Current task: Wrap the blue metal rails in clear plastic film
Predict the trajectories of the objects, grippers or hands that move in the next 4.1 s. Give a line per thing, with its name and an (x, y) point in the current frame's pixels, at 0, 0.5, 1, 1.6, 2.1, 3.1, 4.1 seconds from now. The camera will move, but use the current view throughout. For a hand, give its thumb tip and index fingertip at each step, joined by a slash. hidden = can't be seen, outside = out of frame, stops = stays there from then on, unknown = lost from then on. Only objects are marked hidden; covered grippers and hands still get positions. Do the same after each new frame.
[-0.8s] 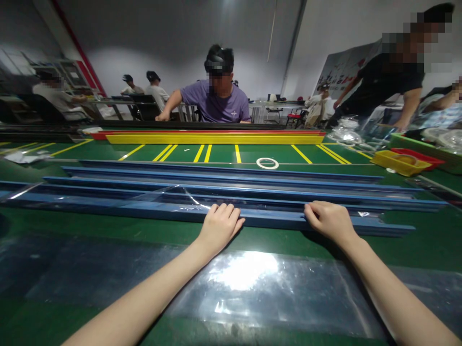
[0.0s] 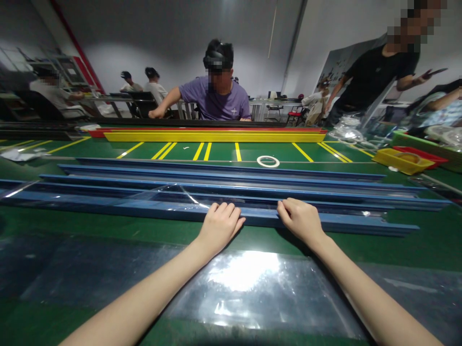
left hand: (243, 218)/(237, 216) (244, 219)/(238, 216) (244, 218)/(237, 216) (243, 218)/(234, 211) (244, 218)/(235, 209) (243, 219)/(238, 207) (242, 218)/(237, 211)

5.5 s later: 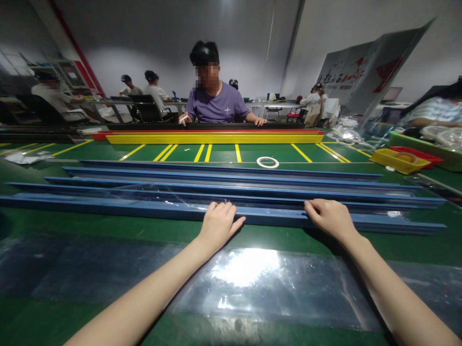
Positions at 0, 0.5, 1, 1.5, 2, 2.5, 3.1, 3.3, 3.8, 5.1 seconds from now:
blue metal channel rail: (220, 210) (224, 208) (225, 208) (226, 208) (243, 211) (244, 212) (245, 212) (244, 211) (242, 211) (269, 216)
narrow clear plastic film strip: (217, 205) (220, 203) (222, 203) (223, 203) (241, 204) (243, 206) (244, 207) (243, 206) (242, 207) (267, 209)
left hand: (244, 217)/(234, 216) (245, 217)/(233, 216) (245, 218)/(233, 215) (244, 219)/(238, 208) (245, 219)/(239, 210) (245, 219)/(235, 217) (245, 219)/(234, 215) (246, 219)/(234, 215) (246, 219)/(233, 215) (250, 224)/(238, 214)
right hand: (305, 203)/(311, 215) (268, 202)/(276, 212) (250, 201)/(255, 210) (259, 200)/(263, 210) (300, 203)/(305, 214) (300, 203)/(304, 215) (298, 203)/(303, 215) (297, 203)/(302, 215) (254, 201)/(259, 211) (308, 204)/(314, 218)

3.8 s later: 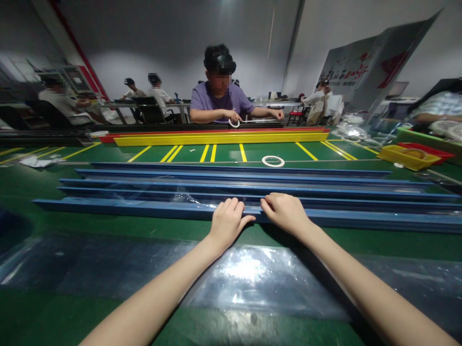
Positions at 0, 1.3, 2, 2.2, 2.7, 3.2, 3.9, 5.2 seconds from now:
blue metal channel rail: (251, 210) (278, 215) (276, 214) stops
narrow clear plastic film strip: (250, 206) (276, 208) (275, 210) stops
left hand: (255, 218)/(242, 214) (259, 223)/(248, 212) (259, 222)/(244, 220) (259, 222)/(244, 220) (259, 222)/(244, 221) (259, 222)/(244, 220) (258, 221)/(243, 218) (253, 222)/(253, 217)
right hand: (263, 200)/(267, 210) (317, 202)/(323, 216) (297, 204)/(304, 218) (298, 204)/(304, 218) (299, 204)/(305, 219) (294, 213)/(292, 216) (294, 215)/(290, 216) (287, 206)/(294, 216)

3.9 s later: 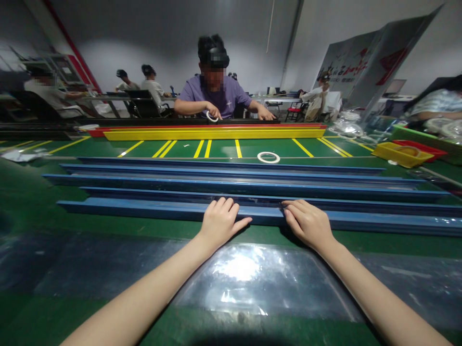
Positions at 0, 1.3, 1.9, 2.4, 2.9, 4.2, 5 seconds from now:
blue metal channel rail: (268, 210) (266, 212) (276, 214) stops
narrow clear plastic film strip: (267, 207) (266, 209) (276, 211) (279, 211) stops
left hand: (250, 218)/(235, 215) (245, 219)/(245, 214) (251, 220)/(234, 216) stops
right hand: (286, 212)/(283, 213) (280, 203)/(286, 213) (303, 204)/(309, 217) stops

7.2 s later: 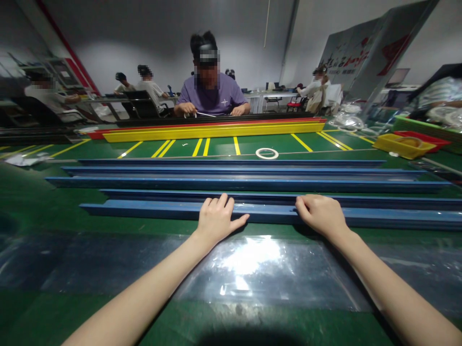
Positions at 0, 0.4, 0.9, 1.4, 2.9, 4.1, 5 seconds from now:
blue metal channel rail: (278, 210) (278, 209) (278, 209) (277, 209) (275, 210) (286, 215) (281, 216)
left hand: (247, 215)/(232, 206) (247, 215)/(232, 208) (247, 215)/(232, 211) (218, 216)/(210, 210) (212, 213)/(207, 209) (216, 219)/(202, 217) (186, 219)/(184, 218)
right hand: (297, 199)/(303, 212) (297, 199)/(303, 212) (293, 201)/(301, 213) (293, 201)/(301, 212) (225, 215)/(229, 211) (269, 219)/(280, 224) (246, 224)/(247, 217)

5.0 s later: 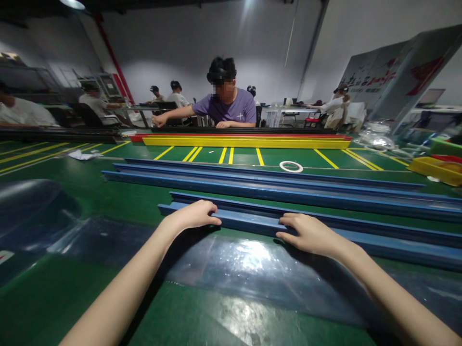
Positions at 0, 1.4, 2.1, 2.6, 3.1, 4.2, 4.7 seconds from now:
blue metal channel rail: (315, 229) (293, 226) (307, 226) (319, 229) (320, 227) (278, 218) (274, 212)
left hand: (220, 221)/(216, 219) (195, 216)/(197, 206) (198, 215)/(196, 200) (317, 222)/(301, 212) (300, 211)/(291, 211) (251, 204)/(248, 199) (256, 206)/(253, 196)
right hand: (278, 233)/(276, 226) (208, 226)/(206, 210) (296, 227)/(291, 214) (317, 237)/(316, 214) (325, 236)/(320, 211) (290, 226)/(297, 205) (289, 224)/(291, 203)

